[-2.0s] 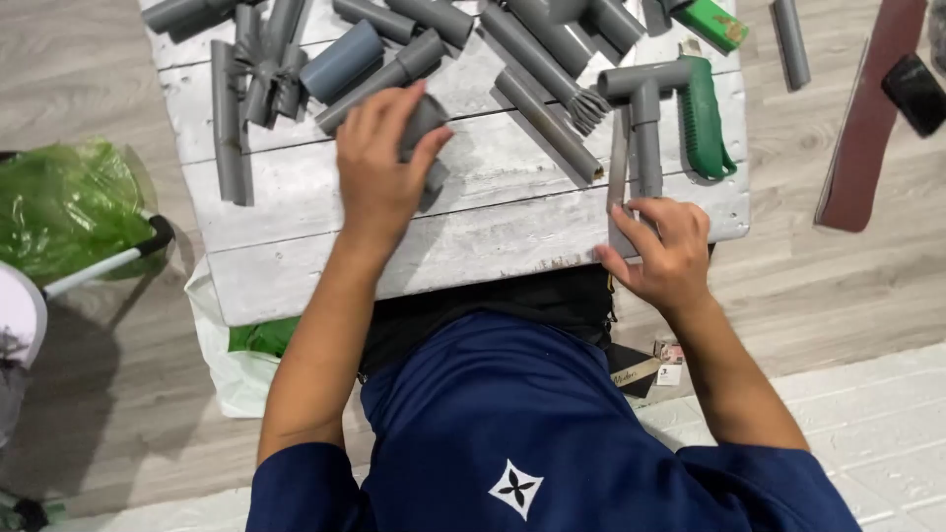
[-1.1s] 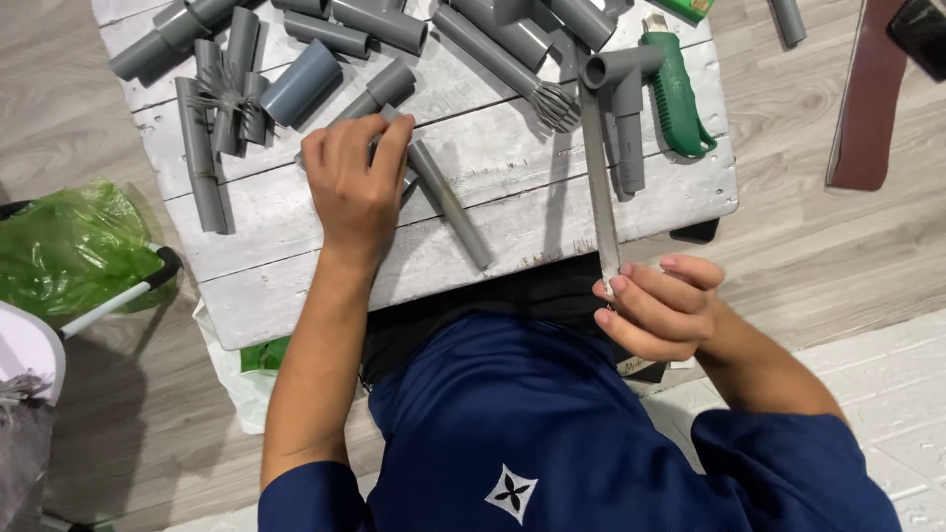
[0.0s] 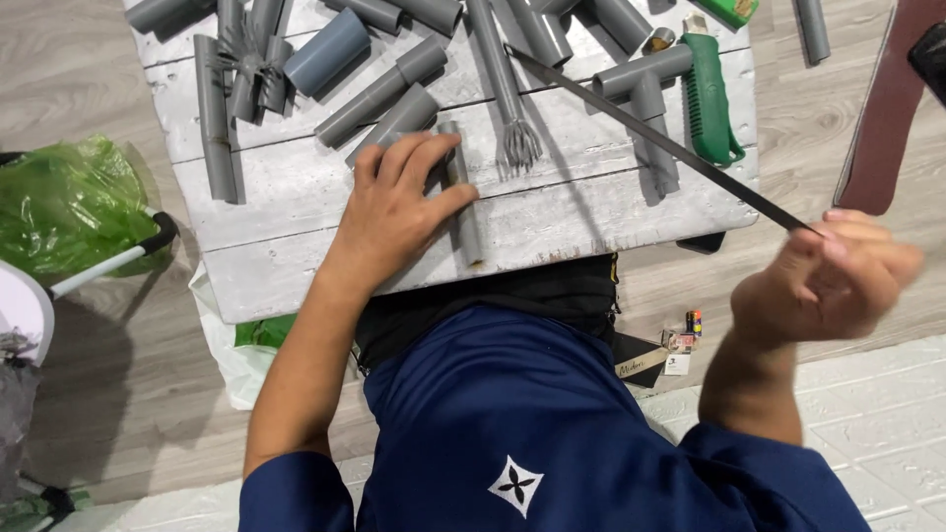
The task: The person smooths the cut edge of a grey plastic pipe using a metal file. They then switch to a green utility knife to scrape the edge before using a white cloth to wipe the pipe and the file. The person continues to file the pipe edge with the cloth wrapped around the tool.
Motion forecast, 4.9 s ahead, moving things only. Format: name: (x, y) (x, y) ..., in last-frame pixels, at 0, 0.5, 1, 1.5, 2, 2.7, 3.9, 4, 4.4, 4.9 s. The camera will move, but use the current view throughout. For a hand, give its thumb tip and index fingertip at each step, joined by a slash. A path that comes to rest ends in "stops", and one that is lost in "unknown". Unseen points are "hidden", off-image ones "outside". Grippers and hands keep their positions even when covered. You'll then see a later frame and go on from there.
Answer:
metal hacksaw blade: (665, 143) (603, 158) (580, 150) (569, 156) (560, 159) (576, 191) (504, 166) (505, 167) (501, 165) (500, 155)
short grey pipe with scorched end: (463, 197) (438, 213) (448, 180) (463, 199) (470, 198) (473, 196) (446, 202) stops
left hand: (459, 205)/(463, 189) (470, 211)/(497, 179) (449, 204)/(450, 159) (460, 216)/(462, 193) stops
right hand: (824, 221)/(834, 240) (678, 276)/(674, 252) (634, 251)/(634, 267) (620, 246)/(615, 272) (598, 258)/(609, 256) (596, 258)/(599, 261) (525, 228)/(541, 228) (519, 222)/(537, 227) (516, 212)/(538, 222) (515, 197)/(536, 214)

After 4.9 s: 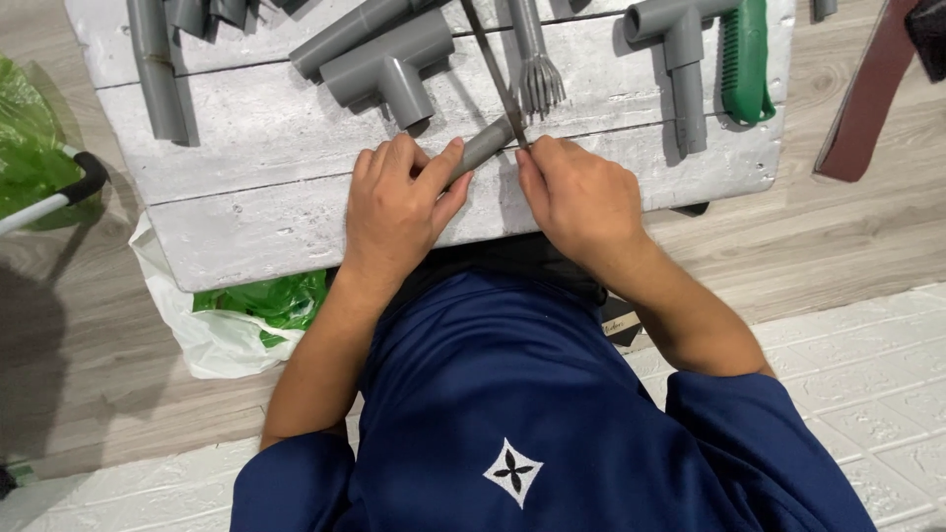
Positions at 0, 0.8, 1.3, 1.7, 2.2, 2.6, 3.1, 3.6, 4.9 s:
metal hacksaw blade: (508, 103) (514, 101) (490, 81) (489, 81) (500, 96) (504, 95) (528, 122) (510, 96) (509, 79)
right hand: (524, 155)/(544, 176) (527, 141)/(549, 169) (514, 136)/(544, 157) (510, 134)/(540, 155) (529, 155)/(547, 164) (526, 142)/(547, 159) (544, 146)/(548, 146) (580, 178)/(581, 125) (575, 228)/(600, 144)

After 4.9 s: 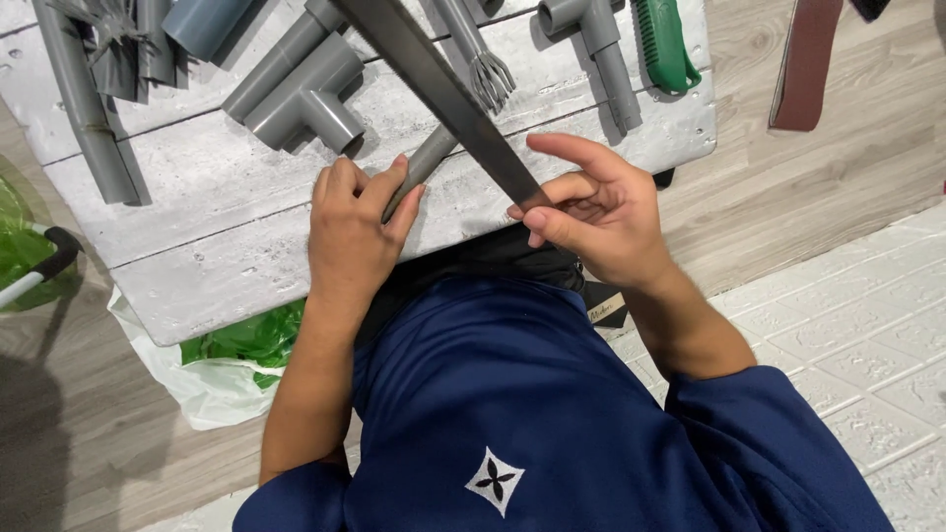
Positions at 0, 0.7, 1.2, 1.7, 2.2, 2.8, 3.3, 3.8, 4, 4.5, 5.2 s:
metal hacksaw blade: (436, 86) (449, 74) (481, 30) (451, 24) (416, 71) (437, 100) (438, 100) (451, 101) (447, 94) (448, 87) (433, 71)
right hand: (526, 220)/(536, 135) (528, 208)/(540, 135) (540, 201)/(549, 133) (532, 194)/(540, 139) (516, 184)/(525, 164) (514, 167)/(515, 160) (506, 169)/(505, 160) (499, 176)/(507, 177) (485, 165)/(496, 169) (489, 163)/(499, 158) (478, 133)/(493, 133)

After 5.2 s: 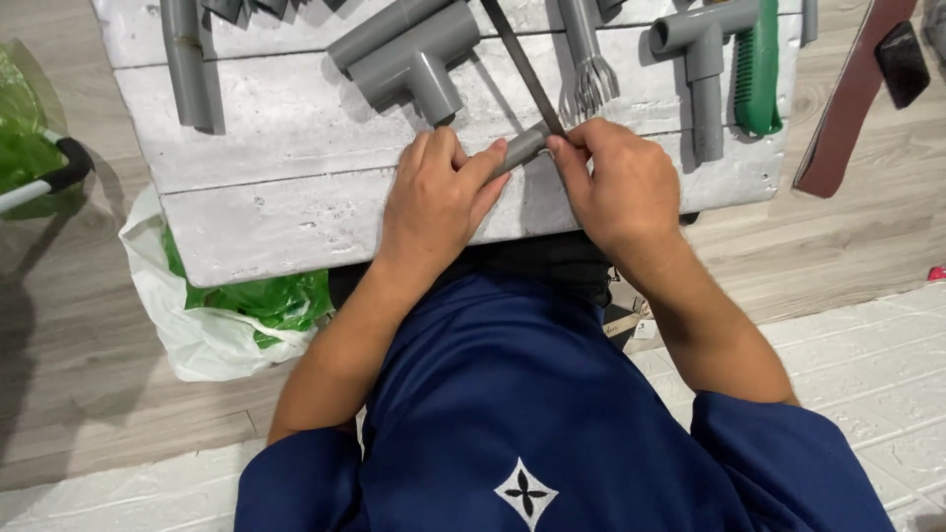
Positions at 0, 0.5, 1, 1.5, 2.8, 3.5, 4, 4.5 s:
metal hacksaw blade: (529, 74) (526, 84) (530, 69) (527, 65) (546, 79) (564, 40) (556, 34) (558, 35)
short grey pipe with scorched end: (506, 157) (504, 157) (504, 156) (503, 156) (508, 153) (509, 89) (507, 80) (508, 81)
left hand: (504, 170)/(498, 156) (502, 170)/(497, 155) (500, 171)/(494, 155) (501, 171)/(493, 159) (500, 171)/(499, 142) (498, 107)/(498, 76) (496, 90)/(495, 65) (495, 95)/(498, 61)
right hand: (560, 142)/(572, 146) (553, 135)/(564, 149) (556, 133)/(571, 128) (551, 136)/(576, 106) (553, 110)/(579, 136) (571, 62)/(599, 88) (561, 51)/(589, 78) (558, 67)/(581, 72)

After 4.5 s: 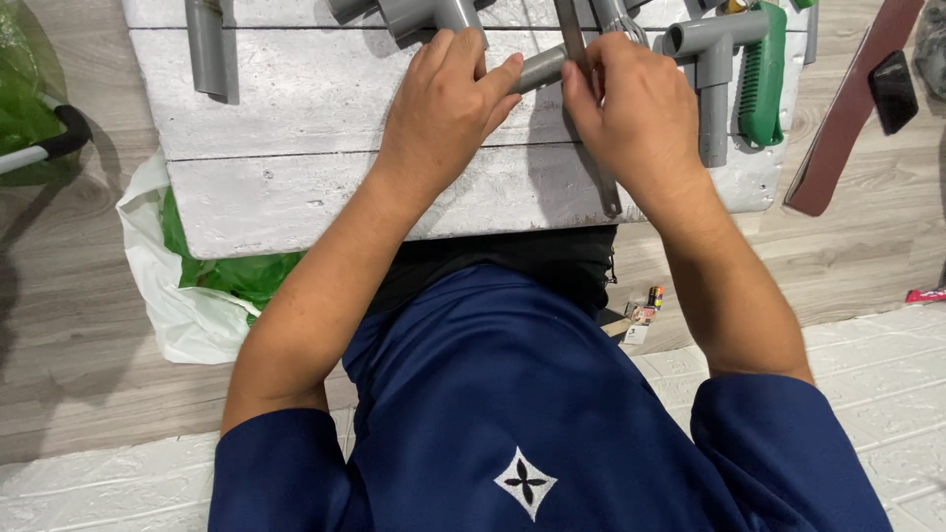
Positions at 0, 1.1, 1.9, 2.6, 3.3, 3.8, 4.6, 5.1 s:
metal hacksaw blade: (572, 38) (574, 58) (647, 0) outside outside (581, 22) stops
short grey pipe with scorched end: (523, 77) (524, 72) outside (547, 25) (553, 25) (540, 53) stops
left hand: (509, 90)/(515, 56) (506, 88)/(510, 56) (563, 29)/outside (534, 49)/(539, 7) (523, 57)/(526, 19) (516, 86)/(508, 50) (509, 82)/(509, 48) (507, 88)/(510, 44)
right hand: (573, 66)/(595, 72) (599, 154)/(660, 84) (661, 126)/(726, 33) (634, 133)/(665, 80) (656, 124)/(688, 76) (859, 136)/(832, 61) (740, 134)/(724, 126) outside

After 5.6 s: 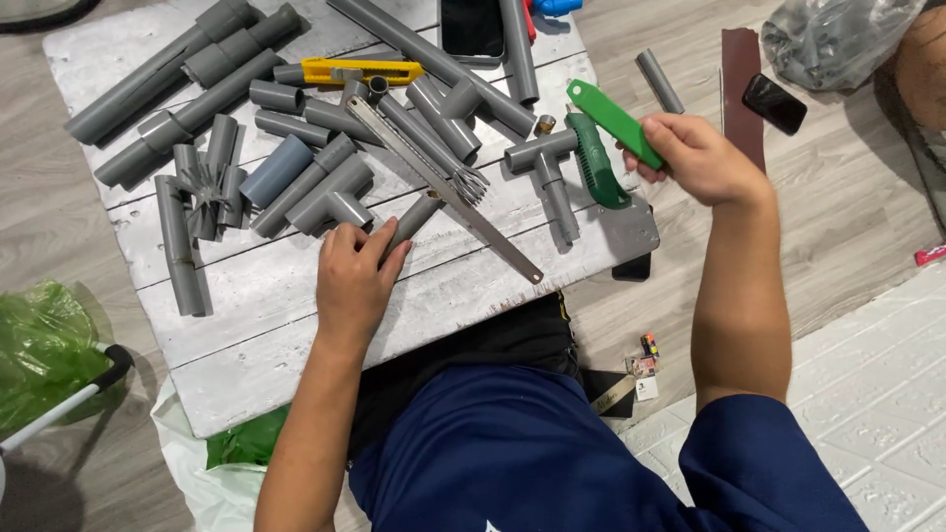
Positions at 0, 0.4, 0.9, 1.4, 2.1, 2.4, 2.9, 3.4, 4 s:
short grey pipe with scorched end: (405, 226) (400, 233) (380, 243) stops
green plastic blade case: (633, 137) (565, 189) (481, 266) (446, 250) (435, 264) (444, 273) (443, 259) (447, 261) (450, 270)
green case cap with hanging hole: (590, 100) (535, 143) (461, 215) (469, 217) (520, 188) (500, 196) (499, 259) stops
left hand: (408, 243)/(394, 226) (405, 241)/(387, 230) (463, 258)/(458, 215) (474, 256)/(472, 222) (442, 272)/(459, 240) (443, 273)/(458, 245) (445, 267)/(445, 232) (446, 273)/(448, 237) (442, 279)/(446, 246)
right hand: (644, 120)/(623, 152) (585, 171)/(561, 191) (505, 254)/(486, 262) (473, 250)/(464, 208) (541, 204)/(531, 157) (504, 215)/(516, 178) (491, 278)/(498, 245) stops

